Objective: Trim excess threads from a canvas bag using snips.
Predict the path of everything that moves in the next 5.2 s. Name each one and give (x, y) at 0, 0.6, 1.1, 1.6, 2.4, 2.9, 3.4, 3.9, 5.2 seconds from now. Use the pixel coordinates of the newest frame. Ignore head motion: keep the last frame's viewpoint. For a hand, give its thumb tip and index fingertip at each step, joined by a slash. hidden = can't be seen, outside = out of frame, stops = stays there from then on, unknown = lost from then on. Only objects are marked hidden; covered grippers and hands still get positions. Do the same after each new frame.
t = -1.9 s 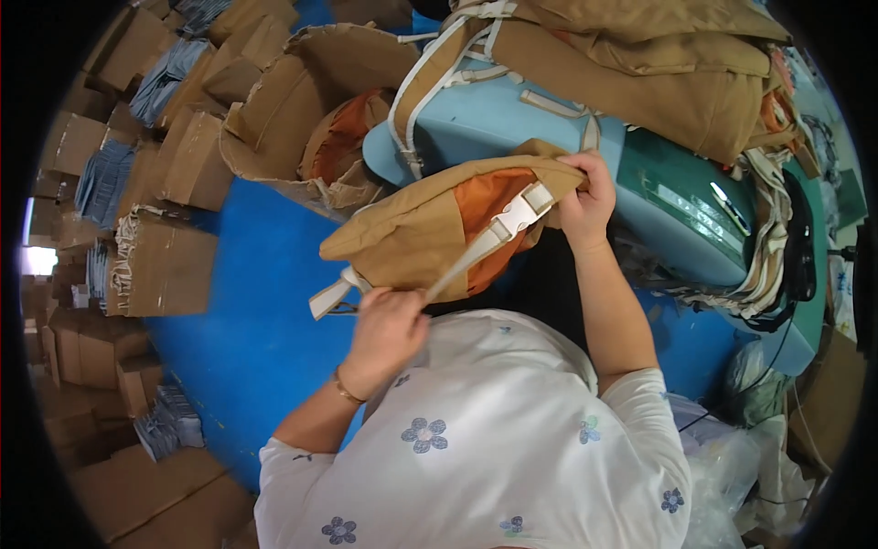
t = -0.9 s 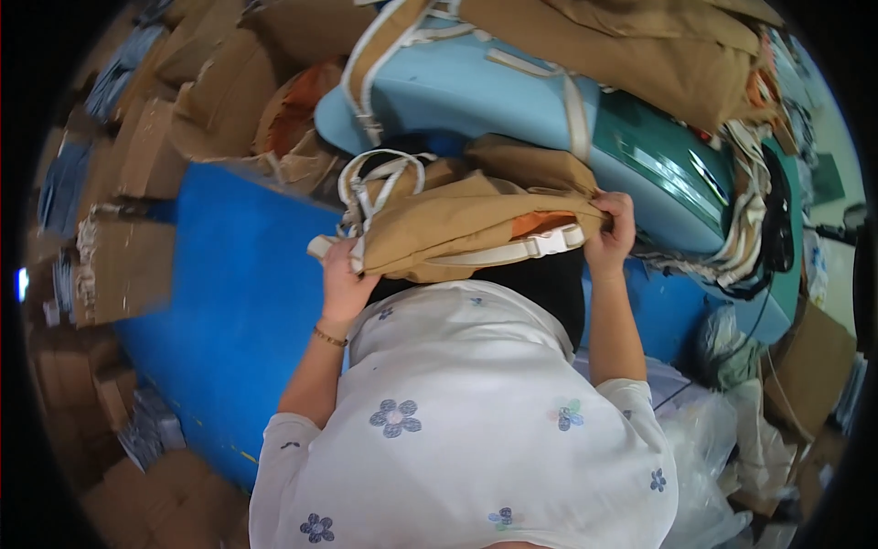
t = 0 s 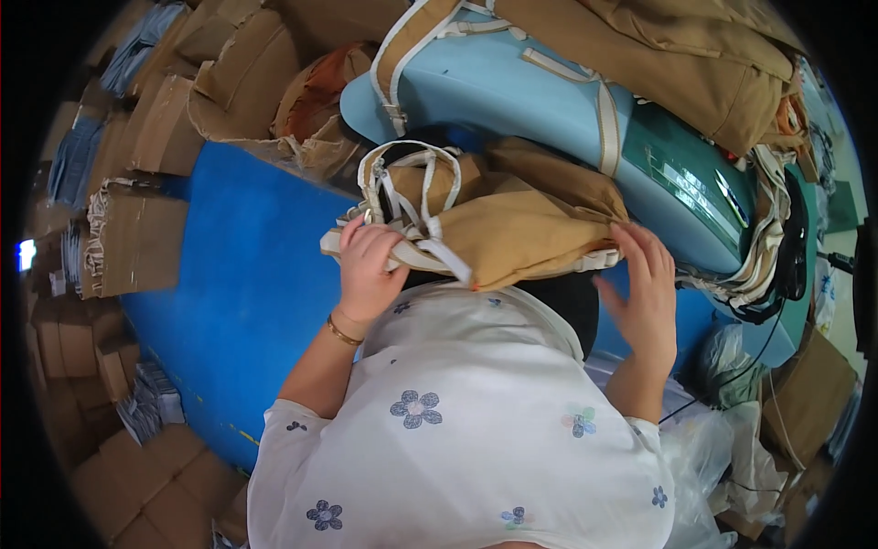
tan and orange canvas backpack: (501, 222) (555, 219) (603, 219) (559, 202) (486, 79) (508, 33) (582, 71) (590, 70) (580, 98)
left hand: (401, 256)/(400, 237) (433, 320)/(440, 286) (502, 203)/(495, 151) (449, 189)/(471, 171) (230, 16)/outside unknown
right hand: (607, 284)/(618, 229) (730, 247)/(735, 234) (730, 245)/(722, 223) (712, 221)/(713, 205) (725, 70)/(714, 56) unknown

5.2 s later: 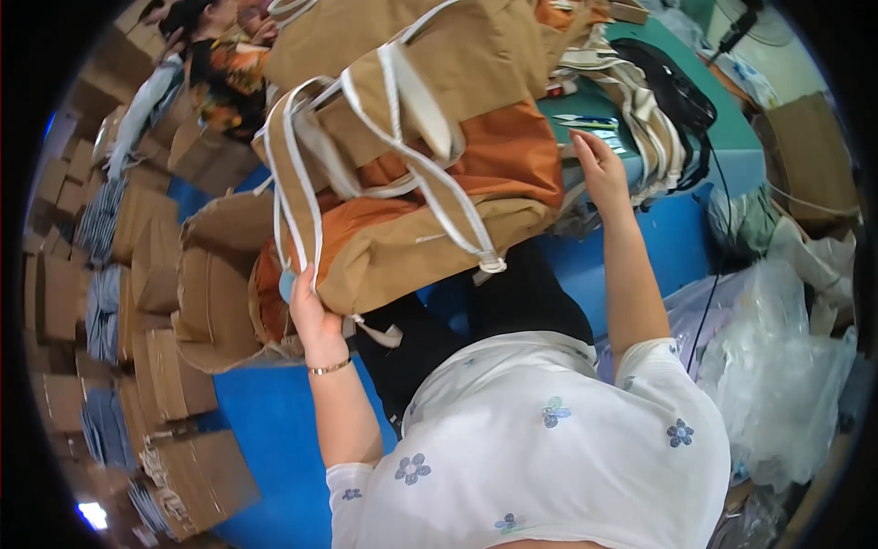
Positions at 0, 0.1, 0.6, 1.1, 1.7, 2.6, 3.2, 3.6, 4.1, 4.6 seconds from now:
tan and orange canvas backpack: (418, 176) (424, 158) (408, 167) (373, 232) (378, 301) (383, 295) (383, 301) (382, 314) (393, 318) (394, 321)
left hand: (311, 261)/(317, 253) (317, 261)/(323, 252) (353, 259)/(323, 255) (275, 206)/(305, 180) (361, 276)/(327, 241) (355, 294)/(322, 266) (335, 322)/(307, 294) (339, 330)/(308, 307) (336, 344)/(326, 323) (346, 334)/(320, 307)
right hand: (577, 143)/(574, 132) (568, 136)/(568, 121) (521, 135)/(519, 121) (493, 260)/(477, 256) (437, 321)/(446, 306) (425, 271)/(413, 254) (433, 227)/(419, 222) (427, 279)/(417, 250) (403, 385)/(370, 349) (392, 426)/(350, 396)

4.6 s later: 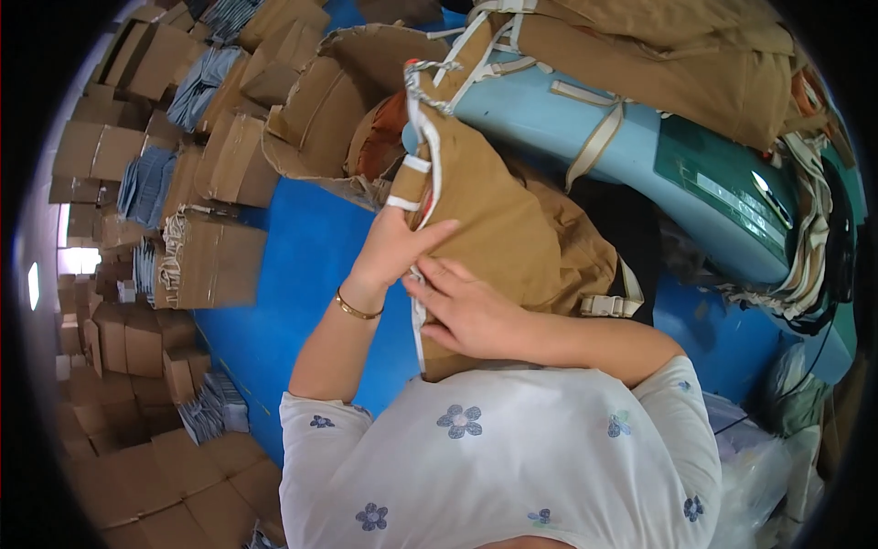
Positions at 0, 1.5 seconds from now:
tan and orange canvas backpack: (501, 233) (284, 73)
left hand: (445, 216)/(433, 174) (246, 26)/(244, 8)
right hand: (430, 329)/(410, 277) (634, 246)/(634, 235)

